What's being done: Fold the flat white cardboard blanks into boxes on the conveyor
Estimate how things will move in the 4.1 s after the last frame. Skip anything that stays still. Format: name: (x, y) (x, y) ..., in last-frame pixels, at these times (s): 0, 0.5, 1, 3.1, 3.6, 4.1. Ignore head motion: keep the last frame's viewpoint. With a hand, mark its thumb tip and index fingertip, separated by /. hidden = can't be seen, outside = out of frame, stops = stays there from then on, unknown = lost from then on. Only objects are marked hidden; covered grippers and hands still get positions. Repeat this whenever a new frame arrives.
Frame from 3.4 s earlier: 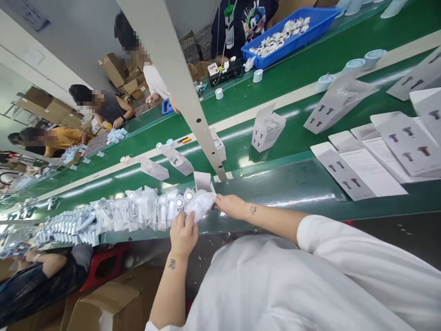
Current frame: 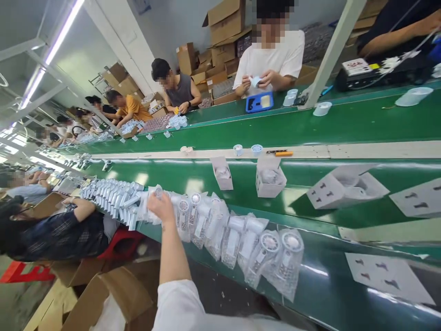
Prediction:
white cardboard box: hidden hidden (398, 282) (237, 172) stops
bagged handheld fan: hidden (154, 197) (434, 300) hidden hidden hidden
bagged handheld fan: hidden hidden hidden (213, 213) (277, 247) outside

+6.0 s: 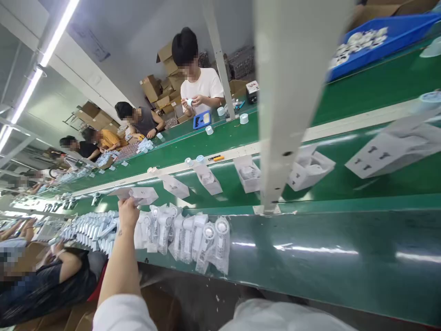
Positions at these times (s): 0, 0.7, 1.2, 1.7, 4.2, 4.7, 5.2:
white cardboard box: (138, 195) (188, 182) stops
white cardboard box: hidden (239, 227) (244, 231) (243, 235) (166, 188) stops
left hand: (133, 207)/(137, 206) (144, 200)/(146, 197) (170, 234)/(165, 233) (172, 236)/(165, 229) unknown

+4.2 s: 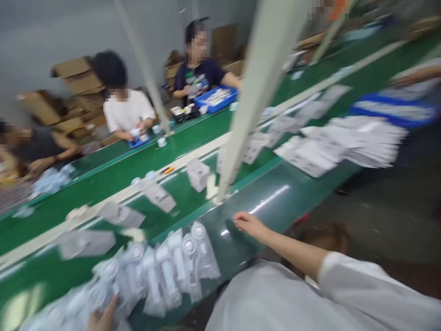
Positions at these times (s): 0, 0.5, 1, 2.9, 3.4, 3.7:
white cardboard box: hidden (309, 151) (294, 163) (318, 194) (298, 202) (205, 251)
right hand: (236, 222)/(238, 221) (313, 157)/(319, 145) (302, 172)/(295, 151) (315, 210)/(300, 196) (301, 215)/(289, 204) (222, 233)/(208, 216)

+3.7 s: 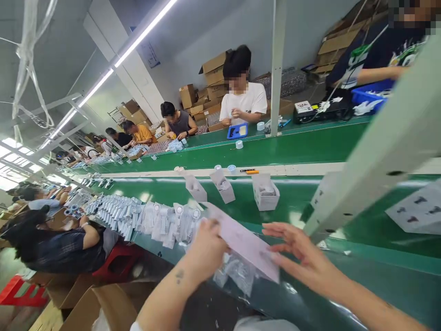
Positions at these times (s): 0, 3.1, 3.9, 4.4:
white cardboard box: (243, 241) hidden (212, 190) (212, 190)

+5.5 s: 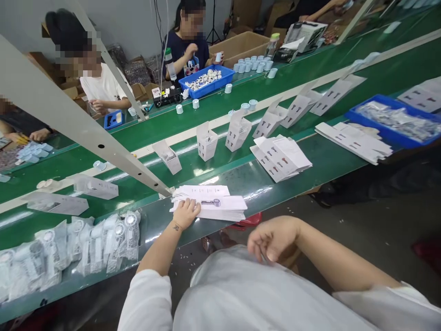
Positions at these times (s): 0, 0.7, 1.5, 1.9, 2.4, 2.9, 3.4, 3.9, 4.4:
stack of flat white box blanks: (210, 203) (196, 183) (181, 248) stops
white box blank with fan picture: (214, 203) (214, 215) (203, 218) (190, 215) (191, 232) (194, 220) (196, 207) (206, 217) (205, 207)
left hand: (197, 210)/(196, 205) (193, 211)/(181, 206) (178, 214)/(178, 210) (181, 203)/(172, 196) (175, 244)/(179, 246) (185, 217)/(184, 190) (173, 207)/(182, 190) (181, 208)/(175, 185) (194, 212)/(191, 199)
right hand: (257, 249)/(242, 243) (207, 205)/(204, 195) (199, 213)/(194, 202) (185, 207)/(192, 207) (198, 266)/(176, 223) (214, 233)/(185, 207) (202, 231)/(192, 207) (214, 237)/(185, 203) (203, 229)/(203, 191)

